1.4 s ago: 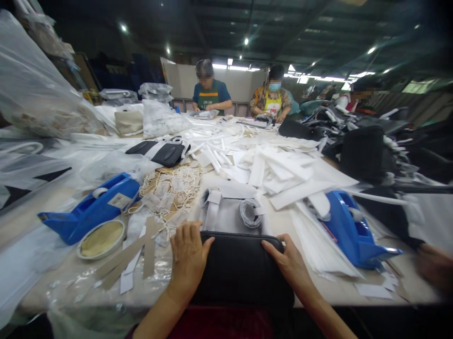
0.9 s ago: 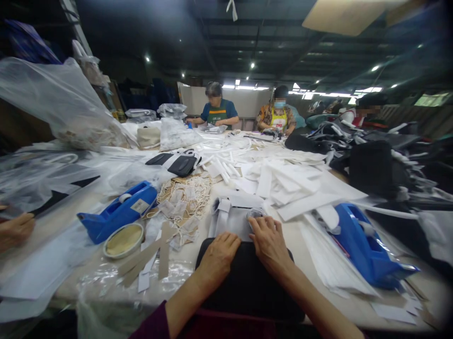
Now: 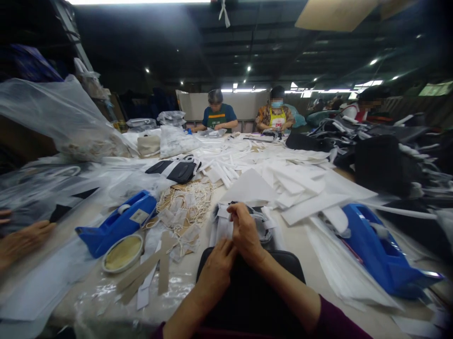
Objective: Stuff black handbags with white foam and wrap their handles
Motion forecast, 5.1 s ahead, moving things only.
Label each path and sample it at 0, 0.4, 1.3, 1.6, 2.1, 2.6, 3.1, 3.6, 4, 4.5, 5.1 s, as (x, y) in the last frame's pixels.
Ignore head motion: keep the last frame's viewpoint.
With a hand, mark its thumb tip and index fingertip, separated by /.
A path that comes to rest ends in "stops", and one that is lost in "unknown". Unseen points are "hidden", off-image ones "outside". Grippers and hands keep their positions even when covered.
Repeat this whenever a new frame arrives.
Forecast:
black handbag with grey handles: (246, 267) (247, 270) (251, 271) (251, 272) (251, 275) (252, 274) (251, 274) (250, 271) (251, 273) stops
left hand: (230, 261)/(244, 250) (230, 225)/(219, 213) (230, 221)/(224, 211) (227, 217)/(226, 215) (226, 213)/(225, 213) (228, 212)/(225, 216) (228, 214)/(225, 218) (228, 217)/(224, 220) stops
right hand: (238, 217)/(230, 212) (236, 226)/(232, 218) (239, 221)/(235, 217) (241, 218)/(238, 218) (237, 226)/(231, 225) (239, 220)/(232, 208) (238, 220)/(228, 207) (234, 213)/(228, 213) (237, 216)/(229, 204) (232, 229)/(232, 222) (238, 237)/(229, 243)

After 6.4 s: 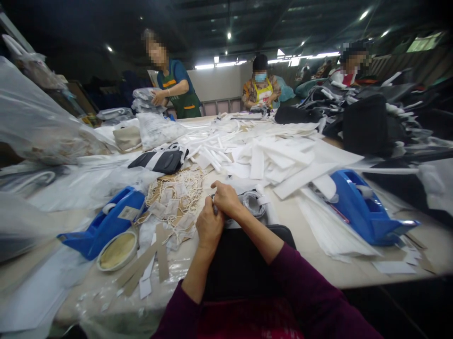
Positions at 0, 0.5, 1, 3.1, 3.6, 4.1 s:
black handbag with grey handles: (246, 247) (250, 248) (247, 246) (230, 209) (236, 222) (245, 245)
left hand: (220, 207)/(216, 207) (215, 206)/(210, 201) (212, 209)/(210, 199) unknown
right hand: (217, 195)/(212, 188) (228, 222)/(222, 223) (236, 236)/(226, 234) (337, 140)/(336, 141) (341, 138)/(330, 137) (283, 194)/(271, 201)

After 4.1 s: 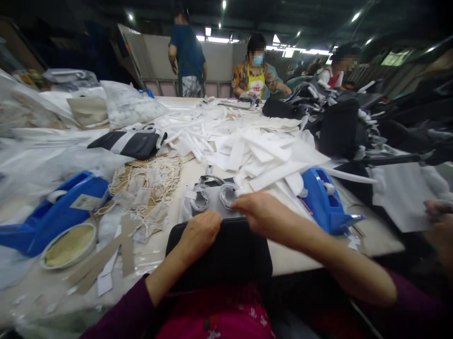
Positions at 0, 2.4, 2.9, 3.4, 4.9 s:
long white foam stick: hidden (286, 190) (288, 212) (290, 235) hidden
left hand: (219, 222)/(217, 227) (219, 238)/(218, 229) stops
right hand: (259, 187)/(248, 193) (325, 203)/(320, 198) unknown

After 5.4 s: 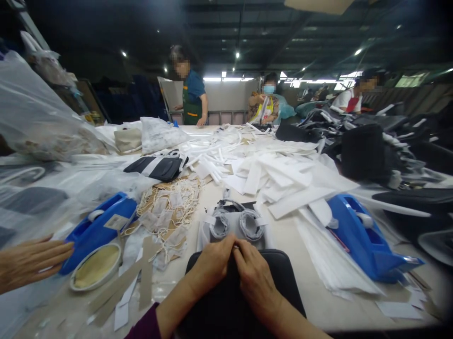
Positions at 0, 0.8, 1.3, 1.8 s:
left hand: (228, 254)/(237, 252) (236, 210)/(239, 211) (241, 210)/(239, 212) (240, 210)/(238, 212)
right hand: (244, 260)/(231, 252) (244, 261)/(234, 263) unknown

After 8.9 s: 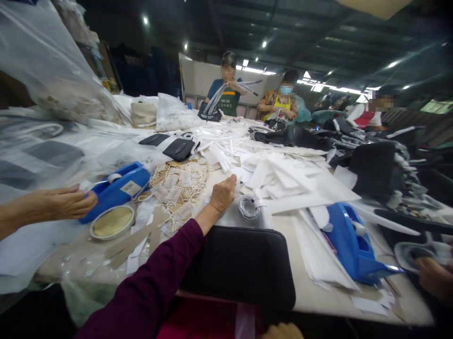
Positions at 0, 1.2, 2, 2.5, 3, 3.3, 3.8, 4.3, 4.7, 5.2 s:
translucent white wrapping strip: (246, 317) (231, 230) (230, 243) (231, 251) (232, 266) (235, 270) (236, 275) (233, 280) (231, 285) (225, 281)
left hand: (234, 185)/(236, 182) (228, 200)/(234, 200) (231, 197)/(236, 196) (222, 266)/(239, 258) (226, 287)/(240, 266) (229, 288)/(242, 266) (229, 287)/(244, 268) (228, 282)/(242, 264) stops
right hand: (246, 323)/(245, 317) (232, 215)/(224, 220) (236, 273)/(225, 268) (243, 289)/(230, 283) (253, 333)/(252, 330) outside outside/(232, 338) outside outside outside

